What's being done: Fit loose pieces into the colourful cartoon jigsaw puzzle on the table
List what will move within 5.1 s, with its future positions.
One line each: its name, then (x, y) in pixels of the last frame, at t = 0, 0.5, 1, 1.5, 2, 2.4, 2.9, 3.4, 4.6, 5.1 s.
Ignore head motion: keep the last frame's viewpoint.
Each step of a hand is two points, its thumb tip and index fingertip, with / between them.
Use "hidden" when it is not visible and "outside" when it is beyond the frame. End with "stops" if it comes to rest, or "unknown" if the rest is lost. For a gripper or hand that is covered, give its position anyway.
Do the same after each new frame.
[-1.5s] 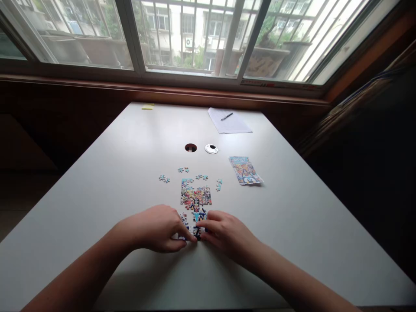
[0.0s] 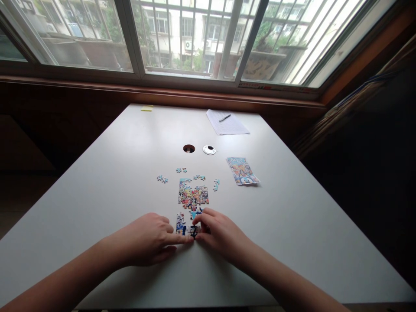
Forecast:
black and white jigsaw piece: (193, 231) (193, 231) (189, 230) (186, 229) (185, 231) (187, 226) (221, 216) hidden hidden hidden
left hand: (170, 248)/(193, 241) (172, 250)/(195, 237) (171, 251)/(194, 237) (169, 243)/(185, 231) (170, 243)/(186, 236) (171, 243)/(187, 236) (183, 255)/(199, 247) (182, 258)/(199, 247) stops
right hand: (202, 235)/(194, 227) (201, 235)/(195, 228) (196, 231)/(193, 228) (193, 230)/(190, 229) (193, 230)/(190, 230) (194, 226)/(192, 228) (228, 216)/(226, 219) (207, 228)/(203, 226) (204, 229)/(202, 231) (203, 228)/(201, 232)

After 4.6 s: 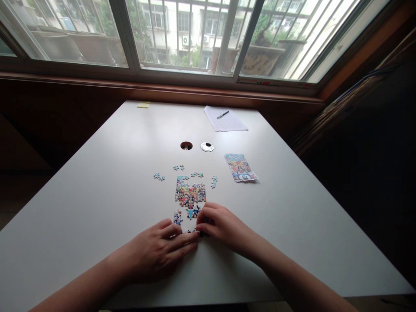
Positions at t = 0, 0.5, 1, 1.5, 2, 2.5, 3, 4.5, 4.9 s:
dark blue patterned jigsaw piece: (197, 228) (197, 228) (216, 214) (215, 214) (215, 214) hidden hidden hidden hidden
left hand: (179, 256)/(197, 245) (178, 257)/(197, 245) (179, 255)/(198, 245) (179, 256)/(198, 245) (178, 255)/(198, 245) (178, 255)/(198, 245) (187, 232)/(199, 216) (192, 228)/(203, 218) (191, 228)/(202, 217)
right hand: (201, 227)/(199, 228) (201, 225)/(198, 230) (220, 208)/(220, 210) (220, 230)/(210, 224) (214, 239)/(205, 228) (213, 233)/(207, 217) (208, 228)/(205, 213) (208, 232)/(208, 215) (208, 232)/(209, 215)

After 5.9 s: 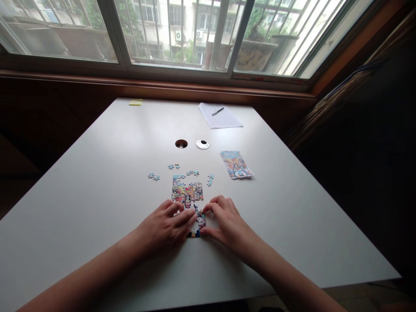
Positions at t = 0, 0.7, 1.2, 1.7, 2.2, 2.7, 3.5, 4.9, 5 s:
lower jigsaw border section: (192, 235) (193, 231) (192, 229) (192, 231) (192, 228) stops
left hand: (188, 229)/(199, 216) (188, 229)/(198, 217) (187, 229)/(198, 214) (187, 232)/(196, 217) (187, 232)/(196, 218) (187, 230)/(196, 218) (168, 225)/(178, 192) (171, 226)/(183, 200) (171, 227)/(183, 200)

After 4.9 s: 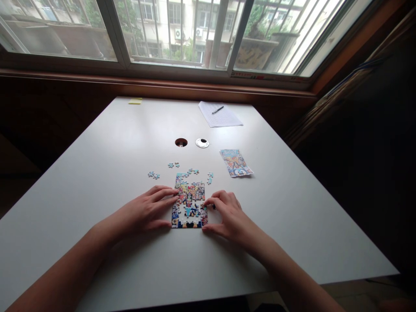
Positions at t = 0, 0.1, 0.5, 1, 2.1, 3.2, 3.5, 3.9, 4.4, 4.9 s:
right hand: (205, 229)/(205, 207) (206, 228)/(205, 207) (206, 229)/(206, 208) (206, 229)/(203, 204) (210, 209)/(205, 204) (207, 202)/(205, 201) (209, 204)/(208, 204) (208, 205)/(206, 202) (210, 209)/(201, 201) (209, 212)/(201, 204)

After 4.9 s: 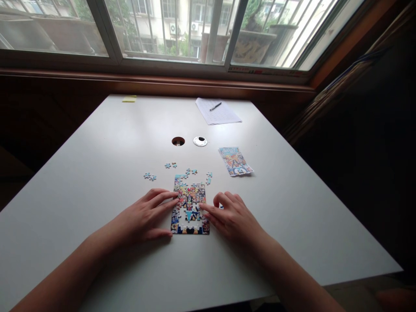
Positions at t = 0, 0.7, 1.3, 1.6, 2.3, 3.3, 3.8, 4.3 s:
right hand: (208, 214)/(200, 206) (209, 214)/(202, 204) (209, 215)/(202, 203) (218, 208)/(209, 200) (222, 197)/(213, 194) (215, 209)/(205, 202) stops

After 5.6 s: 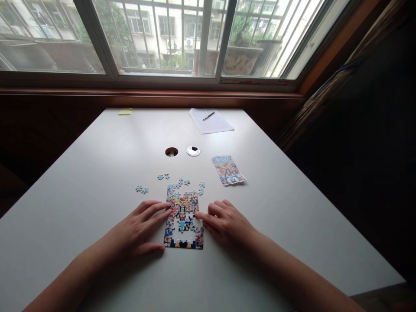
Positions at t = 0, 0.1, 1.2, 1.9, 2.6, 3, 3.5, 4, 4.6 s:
right hand: (205, 223)/(195, 215) (205, 223)/(196, 215) (201, 237)/(202, 230) (204, 236)/(202, 229) (204, 234)/(203, 229) (204, 232)/(203, 231) (201, 217)/(197, 219) (198, 217)/(196, 218) (203, 225)/(194, 222)

